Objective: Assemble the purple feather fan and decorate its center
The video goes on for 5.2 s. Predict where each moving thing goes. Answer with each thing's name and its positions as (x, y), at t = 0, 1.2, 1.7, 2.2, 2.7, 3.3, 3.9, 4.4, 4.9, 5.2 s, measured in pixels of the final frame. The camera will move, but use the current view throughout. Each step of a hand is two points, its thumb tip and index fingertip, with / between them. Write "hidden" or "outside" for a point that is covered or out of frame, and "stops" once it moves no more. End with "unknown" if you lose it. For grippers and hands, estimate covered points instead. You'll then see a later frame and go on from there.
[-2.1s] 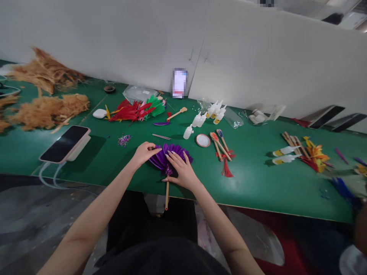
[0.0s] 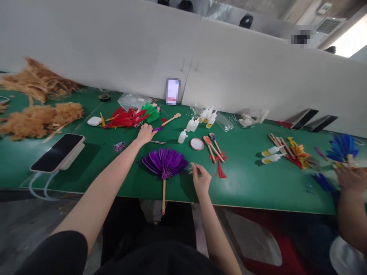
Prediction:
single purple feather: (156, 130) (154, 174) (157, 166) (152, 170) (154, 175) (164, 174) (177, 177) (168, 177) (171, 176) (172, 177)
left hand: (156, 131)/(152, 131) (157, 170)/(153, 180) (159, 159)/(151, 169) (154, 165)/(151, 174) (151, 174)/(154, 170) (164, 179)/(162, 155) (178, 180)/(177, 158) (171, 176)/(170, 163) (175, 179)/(173, 164) (177, 176)/(173, 170)
right hand: (194, 166)/(191, 165) (163, 184)/(157, 190) (165, 181)/(165, 177) (164, 179)/(164, 184) (172, 182)/(170, 183) (171, 197)/(169, 202) (171, 199)/(165, 208) (164, 200)/(158, 210) (167, 197)/(162, 207) (168, 200)/(163, 210)

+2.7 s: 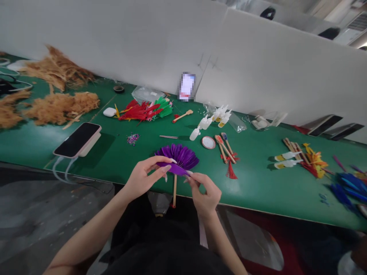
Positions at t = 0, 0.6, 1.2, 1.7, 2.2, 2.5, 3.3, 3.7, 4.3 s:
single purple feather: (175, 169) (186, 168) (200, 173) (192, 172) (195, 171) (195, 173) (187, 169) (202, 136) (230, 107)
pink tweezers: (169, 137) (169, 137) (169, 137) (169, 137) (169, 137) (169, 137) (169, 137) (169, 137) (171, 116)
left hand: (170, 168)/(172, 164) (185, 173)/(182, 150) (201, 176)/(199, 154) (194, 171)/(192, 158) (199, 175)/(194, 159) (200, 172)/(194, 165) (191, 164)/(186, 156) (168, 127)/(169, 119) (170, 120)/(170, 123)
right hand: (189, 178)/(187, 178) (189, 191)/(187, 197) (189, 194)/(183, 201) (183, 193)/(176, 202) (186, 191)/(180, 200) (186, 194)/(181, 204) (182, 205)/(172, 189) (193, 148)/(179, 151) (222, 118)/(207, 123)

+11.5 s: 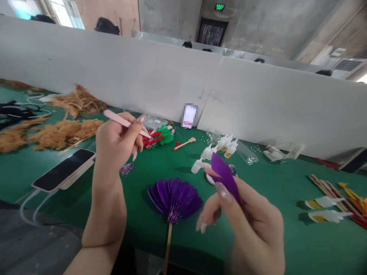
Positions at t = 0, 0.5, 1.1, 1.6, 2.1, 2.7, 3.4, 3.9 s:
single purple feather: (224, 176) (225, 172) (208, 165) (193, 177) (184, 178) (159, 183) (157, 189) (156, 190)
pink tweezers: (126, 124) (134, 134) (160, 168) stops
left hand: (145, 120)/(142, 136) (146, 139)/(135, 146) (168, 157)/(159, 157) (201, 176)/(188, 182) (194, 177)/(190, 157) (163, 183)/(162, 170) (162, 188)/(162, 184) (161, 189)/(161, 185)
right hand: (219, 190)/(205, 167) (221, 182)/(210, 167) (212, 176)/(194, 170) (196, 189)/(194, 151) (196, 191)/(189, 186) (201, 192)/(197, 184) (202, 196)/(196, 181) (202, 196)/(196, 181)

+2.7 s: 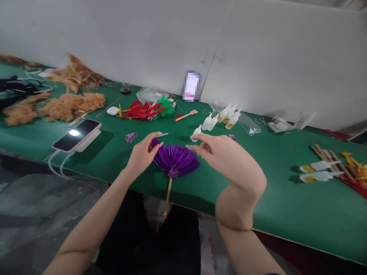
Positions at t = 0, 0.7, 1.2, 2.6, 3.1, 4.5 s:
single purple feather: (157, 144) (156, 151) (155, 151) (145, 146) (162, 142) (167, 147)
left hand: (161, 145)/(160, 134) (160, 150)/(160, 147) (159, 150)/(159, 148) (149, 144)/(145, 139) (166, 144)/(162, 140) (171, 149)/(168, 144)
right hand: (192, 144)/(190, 141) (192, 148)/(190, 139) (192, 148)/(189, 139) (193, 149)/(186, 143) (173, 185)/(175, 164) unknown

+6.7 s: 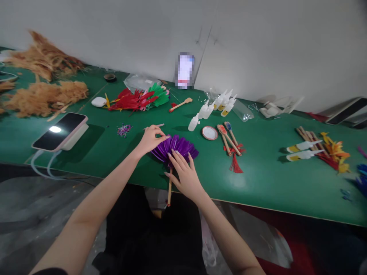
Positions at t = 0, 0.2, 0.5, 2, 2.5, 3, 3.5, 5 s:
left hand: (167, 136)/(165, 139) (167, 136)/(164, 136) (169, 130)/(168, 130) (181, 138)/(174, 141) (178, 135)/(171, 138) (173, 178)/(173, 154) (173, 180)/(175, 157) (175, 181)/(175, 157)

